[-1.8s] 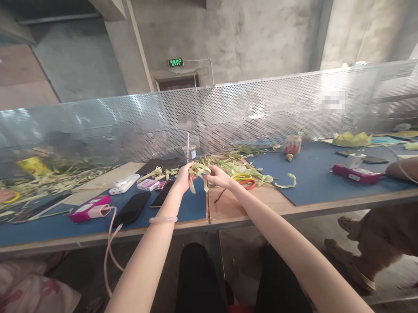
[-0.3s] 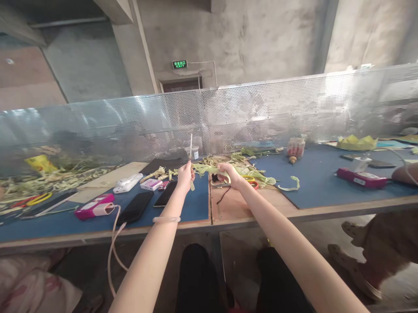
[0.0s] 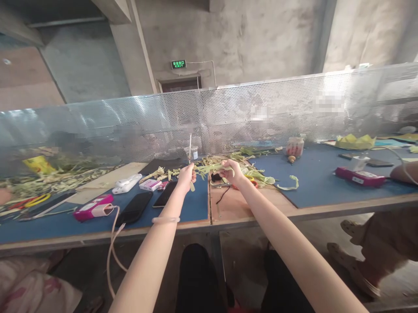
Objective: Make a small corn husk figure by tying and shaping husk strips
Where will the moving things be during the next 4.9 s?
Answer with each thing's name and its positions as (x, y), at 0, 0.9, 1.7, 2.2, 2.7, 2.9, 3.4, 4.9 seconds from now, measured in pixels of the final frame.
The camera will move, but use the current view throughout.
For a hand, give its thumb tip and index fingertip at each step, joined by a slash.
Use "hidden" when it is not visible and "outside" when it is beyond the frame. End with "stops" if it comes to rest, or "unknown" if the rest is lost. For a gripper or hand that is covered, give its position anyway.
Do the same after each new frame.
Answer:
pale green corn husk bundle: (208, 168) (208, 167) (204, 170) (203, 171) (202, 172) (202, 172) (202, 173) (198, 170)
left hand: (195, 164)/(193, 169) (196, 162)/(198, 168) (184, 163)/(189, 169) (177, 166)/(184, 170) (173, 168)/(181, 170) (173, 169)/(179, 170) (171, 169)/(176, 170) (195, 161)/(193, 165)
right hand: (225, 166)/(226, 165) (225, 166)/(226, 165) (219, 171)/(222, 174) (218, 172)/(224, 176) (218, 171)/(223, 175) (218, 173)/(223, 175) (217, 173)/(222, 175) (202, 182)/(208, 187)

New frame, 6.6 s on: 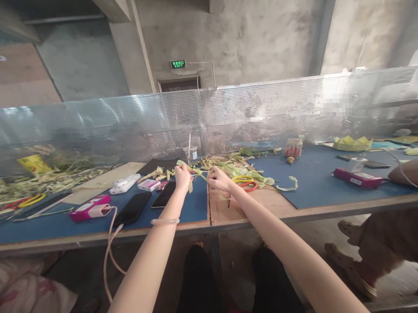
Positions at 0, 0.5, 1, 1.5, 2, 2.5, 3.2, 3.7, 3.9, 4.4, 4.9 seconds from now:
left hand: (184, 163)/(185, 168) (184, 164)/(188, 167) (187, 163)/(190, 167) (187, 164)/(191, 167) (203, 165)/(199, 172) (206, 169)/(201, 177) (199, 165)/(201, 170) (205, 168)/(204, 171) (206, 170)/(205, 174) (202, 166)/(200, 171) (198, 165)/(198, 170)
right hand: (208, 180)/(213, 185) (208, 179)/(214, 182) (206, 178)/(206, 182) (209, 180)/(210, 185) (210, 178)/(213, 184) (209, 181)/(210, 185) (209, 181)/(214, 185) (205, 175)/(208, 171) (205, 176)/(208, 177) stops

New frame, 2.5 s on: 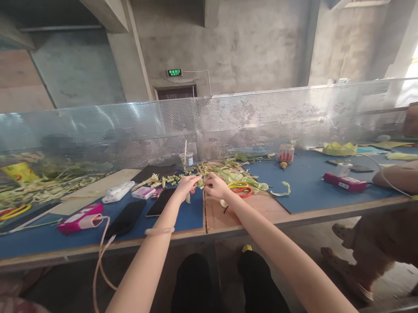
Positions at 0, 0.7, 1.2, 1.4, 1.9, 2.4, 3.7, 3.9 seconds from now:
left hand: (202, 176)/(197, 184) (195, 172)/(197, 177) (201, 175)/(200, 178) (202, 177)/(201, 180) (198, 173)/(196, 178) (194, 172)/(194, 177) (200, 172)/(202, 180) (203, 175)/(200, 183)
right hand: (205, 187)/(206, 191) (205, 187)/(210, 192) (201, 181)/(204, 178) (201, 183)/(204, 183) (204, 186)/(204, 184) (207, 184)/(205, 185) (209, 177)/(207, 178) (209, 177)/(207, 178)

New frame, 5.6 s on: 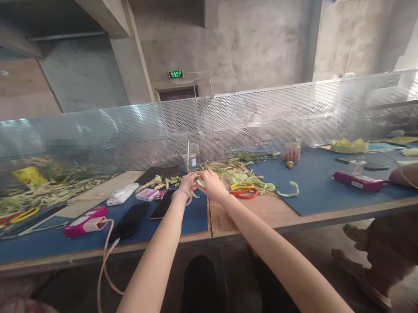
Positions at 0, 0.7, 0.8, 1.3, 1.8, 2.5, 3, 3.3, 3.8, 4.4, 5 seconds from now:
pale green corn husk bundle: (199, 183) (205, 184) (205, 183) (205, 186) (208, 186) (206, 185) (208, 184) (209, 183) (199, 183) stops
right hand: (194, 188)/(196, 176) (205, 184)/(206, 184) (206, 184)/(206, 184) (207, 180)/(209, 184) (208, 177)/(211, 181) (207, 176)/(209, 181) (212, 174)/(212, 178) (214, 171)/(215, 174) (202, 186)/(199, 185) (201, 186)/(201, 188) (200, 186)/(199, 189)

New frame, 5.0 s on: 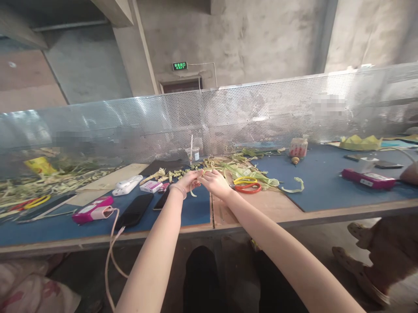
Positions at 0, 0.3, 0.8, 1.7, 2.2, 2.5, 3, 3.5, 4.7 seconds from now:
pale green corn husk bundle: (201, 175) (203, 173) (201, 173) (202, 171) (202, 169) (202, 168) (203, 166) stops
left hand: (204, 172)/(203, 175) (205, 171)/(203, 175) (203, 171)/(203, 171) (202, 169)/(204, 168) (201, 167)/(203, 166) (202, 167)/(204, 165) (203, 167)/(205, 162) (203, 166)/(206, 162) (200, 165)/(202, 161)
right hand: (203, 179)/(203, 182) (202, 180)/(201, 182) (203, 179)/(202, 180) (203, 178)/(203, 179) (204, 177)/(201, 175) (205, 175)/(203, 175) (204, 175)/(201, 174) (202, 178)/(198, 177) (205, 173)/(208, 171)

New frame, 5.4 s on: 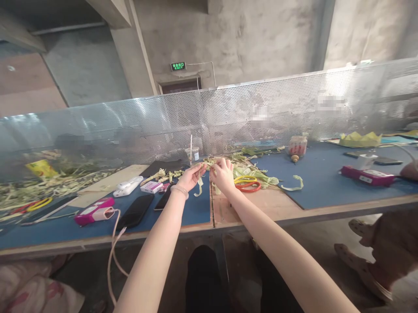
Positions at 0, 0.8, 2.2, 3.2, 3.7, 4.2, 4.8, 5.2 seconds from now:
pale green corn husk bundle: (207, 167) (210, 176) (212, 178) (211, 179) (210, 177) (209, 176) stops
left hand: (200, 166)/(202, 164) (205, 171)/(207, 170) (214, 182)/(214, 185) (209, 177)/(208, 176) (206, 172)/(207, 170) (208, 172)/(206, 171) stops

